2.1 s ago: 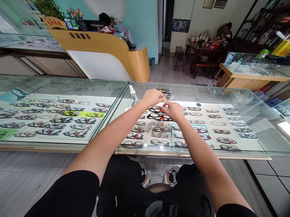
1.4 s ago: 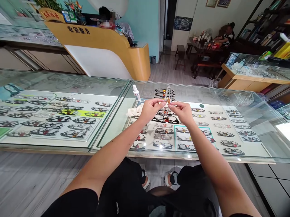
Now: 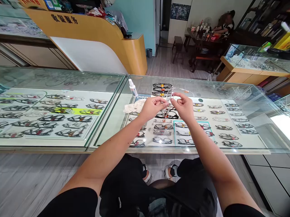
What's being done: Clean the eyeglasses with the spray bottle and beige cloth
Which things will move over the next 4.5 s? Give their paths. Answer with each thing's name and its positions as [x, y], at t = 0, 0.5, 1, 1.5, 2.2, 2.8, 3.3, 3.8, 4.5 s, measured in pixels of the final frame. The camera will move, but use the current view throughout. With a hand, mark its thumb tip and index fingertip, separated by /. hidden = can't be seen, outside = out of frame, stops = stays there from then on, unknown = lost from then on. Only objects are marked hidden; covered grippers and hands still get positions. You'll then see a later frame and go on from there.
clear-framed eyeglasses: [169, 100] [168, 98] [160, 91] [162, 93] [174, 97] [175, 94] [178, 91] [169, 97] [164, 99]
small white spray bottle: [133, 88] [133, 88] [133, 88] [133, 88] [133, 88] [133, 88] [144, 92] [149, 98] [153, 100]
left hand: [172, 105]/[167, 105] [170, 101]/[165, 102] [162, 93]/[159, 95] [164, 95]/[161, 96] [147, 89]/[147, 87] [137, 92]/[135, 90] [138, 75]/[148, 94] [150, 86]/[153, 103] [159, 93]/[153, 105]
right hand: [170, 99]/[171, 97] [176, 99]/[177, 91] [180, 99]/[182, 90] [173, 99]/[176, 90] [168, 101]/[165, 97] [171, 99]/[167, 99] [176, 97]/[169, 96] [170, 101]/[162, 100] [167, 104]/[158, 106]

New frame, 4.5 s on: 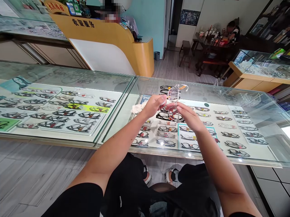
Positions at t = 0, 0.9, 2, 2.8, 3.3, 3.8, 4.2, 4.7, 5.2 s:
clear-framed eyeglasses: [173, 101] [183, 96] [173, 107] [183, 99] [189, 96] [187, 97] [187, 97] stops
small white spray bottle: [163, 102] [167, 104] [164, 98] [173, 106] [152, 87] [137, 87] stops
beige cleaning cloth: [138, 108] [138, 108] [138, 108] [138, 108] [138, 108] [138, 108] [138, 108] [147, 106] [145, 96]
left hand: [168, 95]/[161, 107] [173, 104]/[167, 107] [172, 108]/[164, 97] [180, 116]/[170, 103] [157, 92]/[153, 87] [141, 92]/[140, 89] [143, 90]/[137, 82] [149, 107]/[150, 102] [148, 88]/[147, 87]
right hand: [176, 107]/[166, 108] [186, 99]/[176, 97] [179, 108]/[167, 107] [187, 100]/[175, 96] [194, 96]/[182, 93] [189, 99]/[179, 98] [189, 99]/[178, 98] stops

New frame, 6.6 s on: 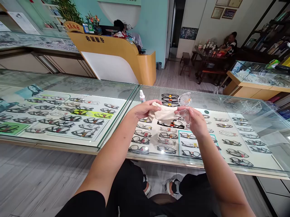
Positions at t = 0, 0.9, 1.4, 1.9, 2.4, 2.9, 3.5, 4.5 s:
clear-framed eyeglasses: [185, 108] [187, 108] [186, 109] [190, 107] [190, 107] [189, 107] [187, 108] [175, 115]
beige cleaning cloth: [165, 114] [174, 133] [174, 132] [163, 120] [165, 112] [162, 109] [165, 109] [165, 109]
left hand: [162, 110]/[161, 105] [173, 128]/[170, 123] [167, 127]/[165, 126] [168, 110]/[160, 113] [165, 110]/[167, 100] [165, 103]/[165, 99] [164, 102]/[163, 98] [167, 102]/[162, 102]
right hand: [188, 108]/[178, 109] [191, 108]/[179, 109] [190, 107]/[179, 108] [195, 105]/[183, 106] [194, 105]/[183, 106] [193, 105]/[183, 106] [190, 107]/[181, 108] [177, 116]/[168, 120]

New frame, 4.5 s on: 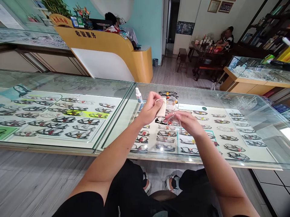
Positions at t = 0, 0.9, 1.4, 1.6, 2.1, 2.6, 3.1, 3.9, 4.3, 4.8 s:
beige cleaning cloth: [161, 107] [167, 108] [170, 109] [169, 109] [167, 107] [168, 106] [170, 108] [168, 107] stops
left hand: [164, 99]/[159, 100] [169, 100]/[166, 108] [168, 102]/[170, 112] [169, 105]/[171, 108] [165, 100]/[172, 100] [170, 105]/[168, 113] [173, 113]/[171, 114] [169, 104]/[170, 108] [172, 104]/[169, 109] [173, 108]/[169, 109]
right hand: [175, 114]/[166, 119] [171, 117]/[163, 123] [172, 116]/[163, 121] [173, 116]/[165, 122] [175, 115]/[166, 121] [174, 117]/[166, 122] [174, 117]/[167, 125] [173, 115]/[167, 123] [171, 117]/[164, 124] [172, 117]/[165, 125]

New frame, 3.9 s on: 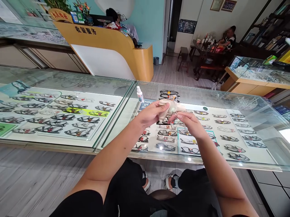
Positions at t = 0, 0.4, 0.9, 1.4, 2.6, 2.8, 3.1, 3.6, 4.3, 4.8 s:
clear-framed eyeglasses: [175, 112] [174, 114] [173, 114] [174, 113] [177, 106] [179, 107] [183, 106] [190, 103] [178, 108] [176, 108]
beige cleaning cloth: [170, 107] [171, 110] [171, 109] [171, 108] [176, 115] [178, 116] [177, 116] [172, 112] [175, 118] [176, 117]
left hand: [172, 104]/[172, 107] [175, 103]/[171, 109] [176, 107]/[171, 108] [176, 115]/[171, 109] [173, 115]/[177, 119] [175, 117]/[180, 120] [175, 117]/[181, 118] [174, 108]/[172, 112] [182, 113]/[174, 119] [183, 126]/[178, 119]
right hand: [176, 115]/[169, 123] [173, 117]/[166, 124] [174, 117]/[167, 124] [176, 116]/[169, 125] [178, 112]/[181, 117] unknown

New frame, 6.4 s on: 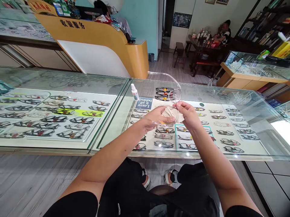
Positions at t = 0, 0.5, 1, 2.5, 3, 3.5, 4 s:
clear-framed eyeglasses: [174, 104] [174, 103] [173, 104] [173, 108] [172, 111] [170, 116] [171, 117]
beige cleaning cloth: [172, 115] [171, 115] hidden [163, 104] [166, 105] [165, 110] [164, 110]
left hand: [179, 120]/[176, 114] [178, 111]/[175, 114] unknown
right hand: [176, 104]/[176, 108] [176, 104]/[176, 108] [175, 105]/[174, 108] [174, 107]/[171, 111] [171, 109]/[169, 113] [168, 113]/[169, 116] [169, 113]/[170, 117]

